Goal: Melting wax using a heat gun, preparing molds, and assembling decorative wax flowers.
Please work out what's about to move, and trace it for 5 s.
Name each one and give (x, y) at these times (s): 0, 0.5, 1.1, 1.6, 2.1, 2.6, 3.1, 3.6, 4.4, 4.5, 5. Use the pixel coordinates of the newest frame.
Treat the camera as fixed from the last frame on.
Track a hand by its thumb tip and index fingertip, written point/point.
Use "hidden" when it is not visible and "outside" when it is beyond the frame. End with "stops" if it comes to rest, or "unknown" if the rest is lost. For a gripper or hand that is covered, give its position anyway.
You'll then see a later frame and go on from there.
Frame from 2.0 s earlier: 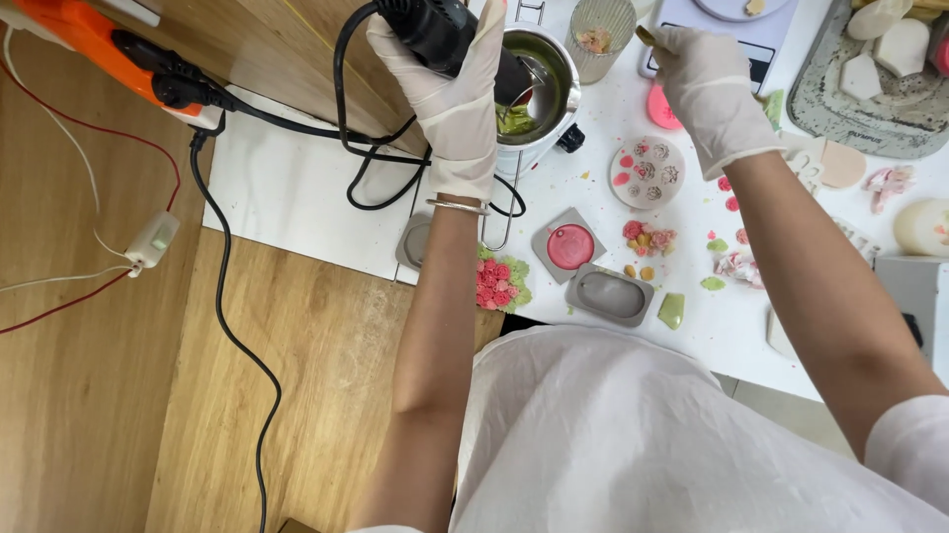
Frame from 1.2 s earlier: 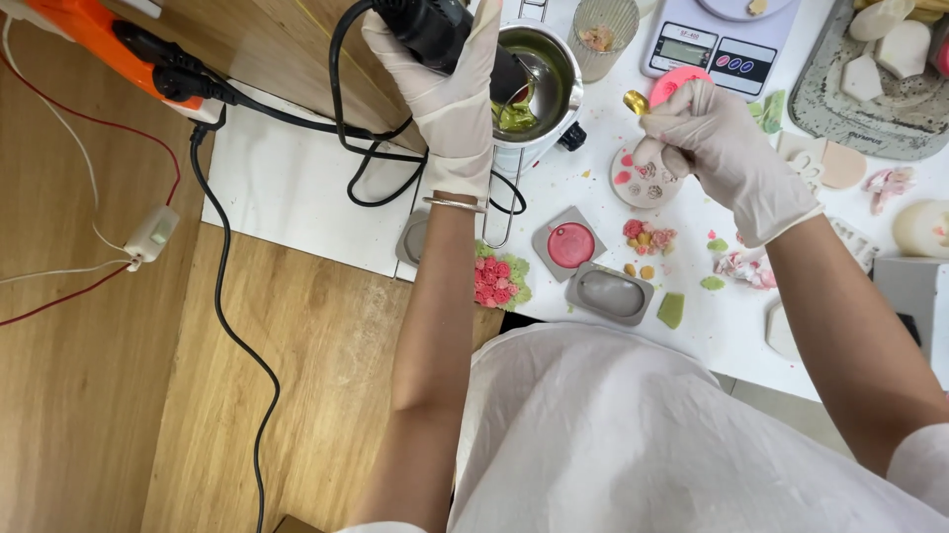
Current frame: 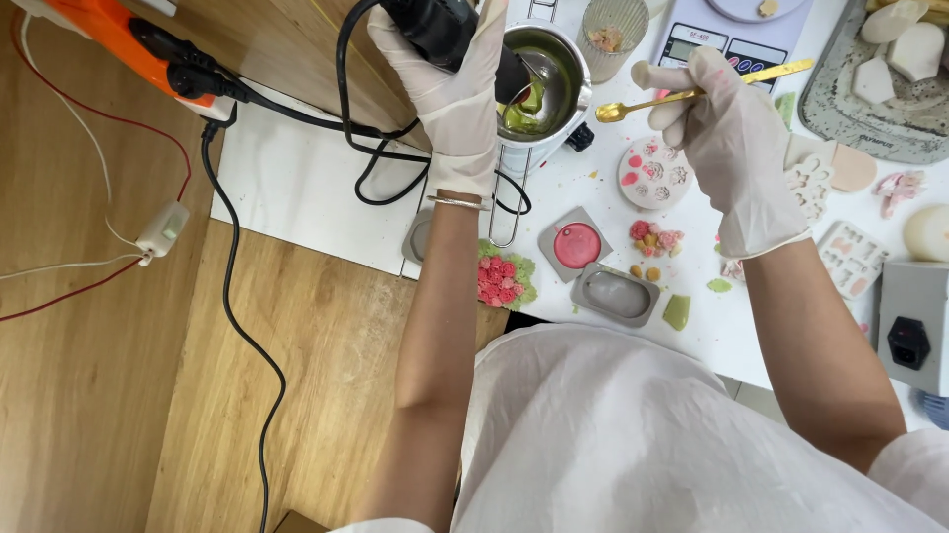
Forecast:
black heat gun with red nozzle: (457, 38) (449, 41) (449, 43) (449, 40) (454, 41) (449, 36) (451, 40) (444, 24) (436, 31) stops
long gold spoon: (703, 90) (553, 80) (580, 94) (571, 110) (572, 103) (567, 98) (571, 113) (540, 89) (551, 92) (535, 83) (568, 86)
left hand: (499, 27)/outside (493, 31)/(421, 10) (490, 27)/outside (495, 29)/(416, 1) (498, 28)/(429, 6) (492, 27)/outside (504, 15)/outside outside (491, 3)/outside stops
right hand: (701, 59)/(662, 82) (563, 65)/(558, 91) (603, 93)/(598, 87) (578, 108)/(587, 102) (581, 107)/(587, 98) (579, 105)/(582, 98) (578, 117)/(581, 111) (567, 106)/(571, 109) (580, 97)/(596, 105) (565, 90)/(581, 98) (589, 73)/(613, 79)

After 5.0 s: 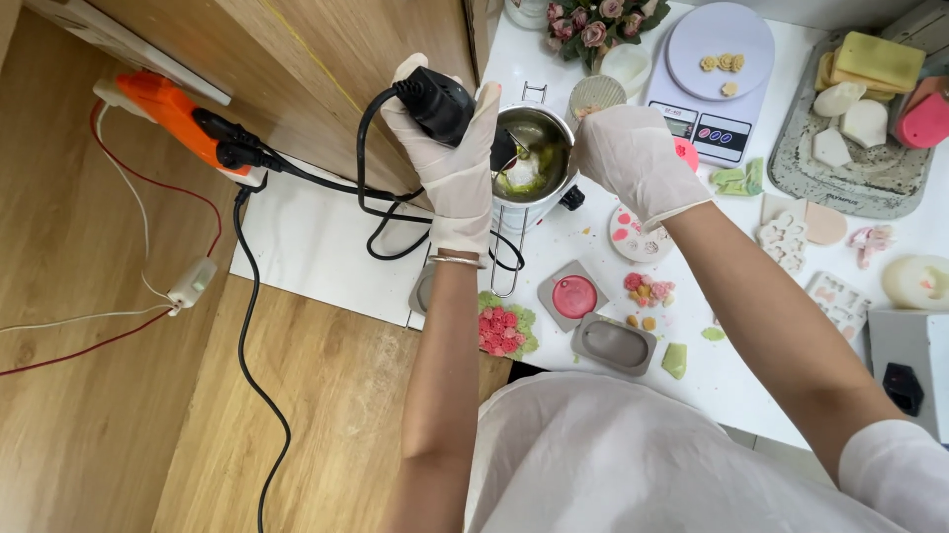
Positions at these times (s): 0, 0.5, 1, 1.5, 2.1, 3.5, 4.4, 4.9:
right hand: (584, 146)/(605, 151) (572, 153)/(594, 161) (576, 154)/(599, 162) (581, 152)/(595, 158) (586, 151)/(589, 158) (590, 152)/(605, 162) (592, 158)/(599, 163) (570, 171)/(580, 172)

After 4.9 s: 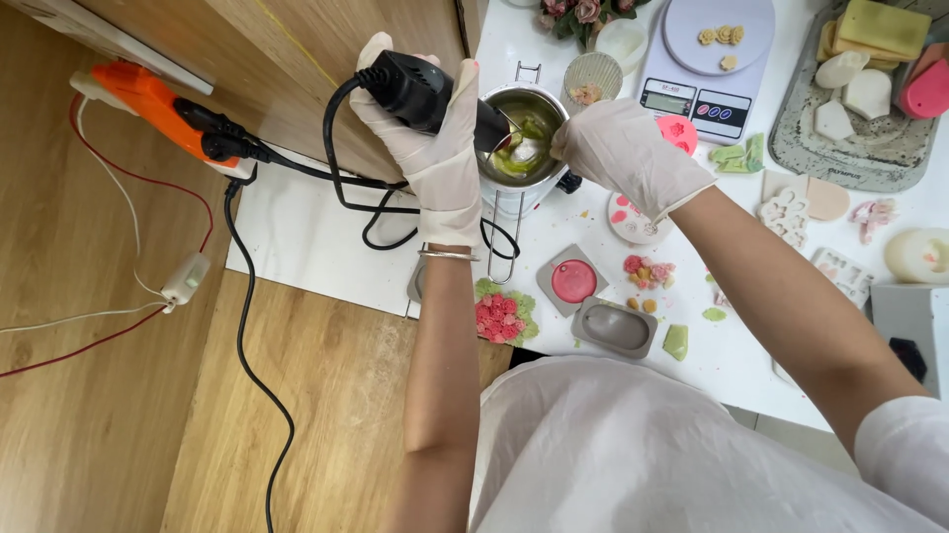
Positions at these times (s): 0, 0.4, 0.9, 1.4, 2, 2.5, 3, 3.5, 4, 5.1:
black heat gun with red nozzle: (430, 99) (427, 97) (431, 98) (434, 100) (431, 98) (438, 98) (436, 101) (436, 104) (446, 105) (442, 130)
long gold spoon: (549, 145) (557, 138) (550, 152) (550, 161) (549, 124) (541, 142) (554, 149) (554, 128) (555, 135) (571, 129)
left hand: (479, 77)/(388, 49) (479, 73)/(391, 51) (482, 76)/(395, 47) (483, 79)/(396, 47) (481, 76)/(393, 49) (491, 77)/(405, 46) (490, 81)/(405, 50) (491, 82)/(405, 55) (496, 83)/(413, 53) (483, 100)/(387, 80)
right hand: (560, 150)/(570, 150) (578, 136)/(586, 141) (564, 148)/(582, 152) (558, 159)/(590, 161) (579, 132)/(596, 141) (562, 143)/(582, 147) (579, 144)/(597, 149) (577, 130)/(600, 133) (580, 143)/(598, 145) (585, 134)/(593, 132)

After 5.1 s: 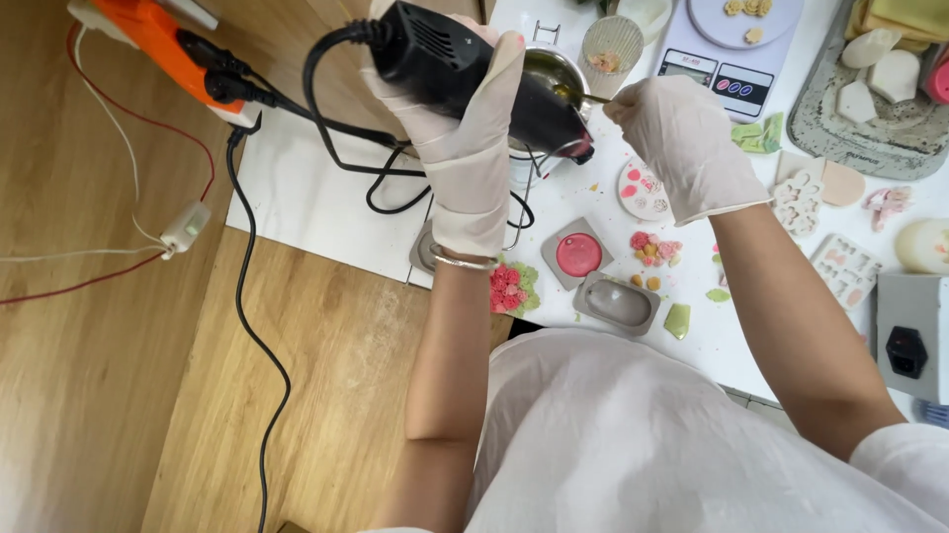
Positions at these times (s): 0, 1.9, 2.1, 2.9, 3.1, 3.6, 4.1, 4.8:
black heat gun with red nozzle: (474, 81) (406, 304) stops
long gold spoon: (598, 99) hidden hidden hidden hidden hidden (596, 121) (597, 103)
pink wax flower arrangement with green leaves: (509, 287) (514, 277) (516, 274) (513, 285) (518, 287) (527, 299) (589, 293) (593, 292)
left hand: (517, 54)/(414, 24) (537, 290)/(474, 262) (544, 290)/(480, 266) (541, 302)/(484, 277) (532, 300)/(496, 276) (538, 311)/(526, 290) (609, 315)/(584, 275) (621, 309)/(599, 265)

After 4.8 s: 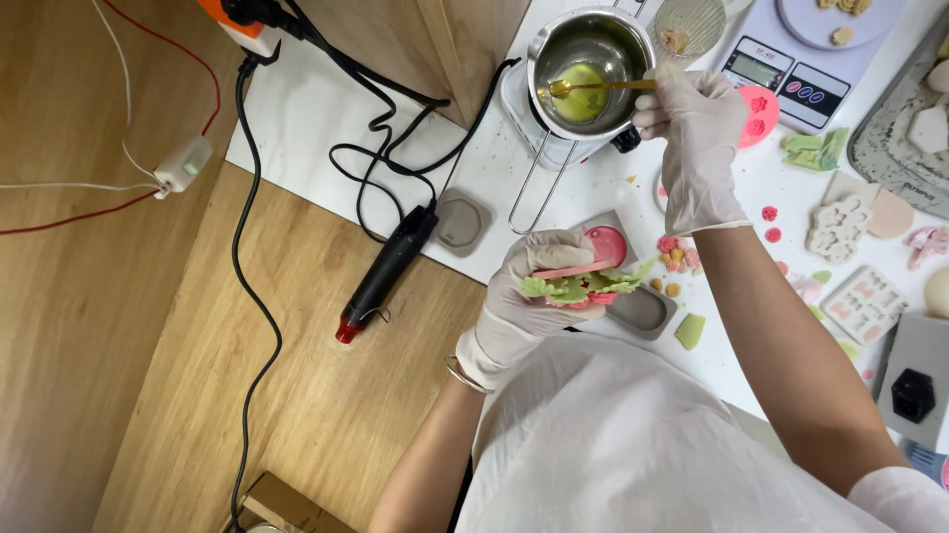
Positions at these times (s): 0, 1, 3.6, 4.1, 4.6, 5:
long gold spoon: (615, 86) (664, 74) (774, 96) (659, 51) (705, 46) (705, 46)
pink wax flower arrangement with green leaves: (580, 286) (600, 239) (600, 230) (585, 245) (651, 262) (764, 318)
left hand: (604, 311)/(589, 262) (611, 262)/(598, 219) (626, 263)/(601, 207) (604, 271)/(595, 223) (669, 293)/(665, 242) (779, 352)/(767, 287)
right hand: (662, 64)/(665, 83) (696, 31)/(672, 62) (885, 133)/(856, 152) (677, 60)/(672, 56) (762, 322)/(761, 308) outside

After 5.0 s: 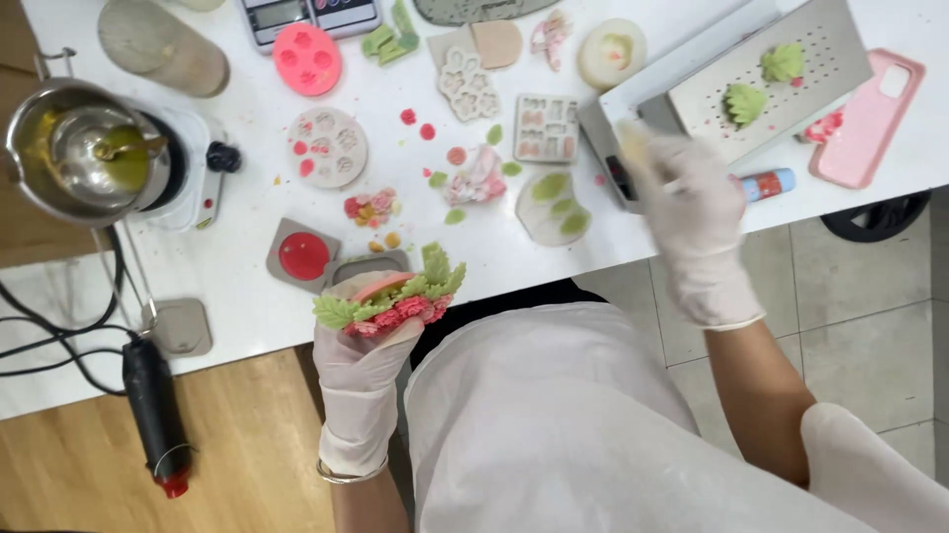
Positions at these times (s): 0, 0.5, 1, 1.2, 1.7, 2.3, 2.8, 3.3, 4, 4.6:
pink wax flower arrangement with green leaves: (391, 302) (621, 243) (667, 277) (643, 284) (612, 289) (612, 261) (616, 260) (611, 264) (601, 291) (605, 293)
green wax leaf: (781, 62) (809, 61) (754, 213) (682, 238) (662, 270) (652, 228) (648, 228) (648, 231) (650, 251) (662, 275)
left hand: (422, 318)/(379, 276) (643, 273)/(617, 212) (675, 324)/(665, 256) (655, 330)/(645, 255) (615, 338)/(604, 235) (622, 298)/(596, 206) (626, 289)/(598, 191) (617, 288)/(595, 192) (607, 330)/(588, 202) (604, 337)/(585, 222)
right hand: (635, 159)/(644, 143) (786, 69)/(806, 47) (749, 203)/(733, 189) (696, 238)/(691, 215) (642, 245)/(651, 222) (645, 204)/(641, 192) (638, 204)/(638, 192) (644, 206)/(643, 195) (659, 217)/(665, 202) (647, 255)/(646, 230)

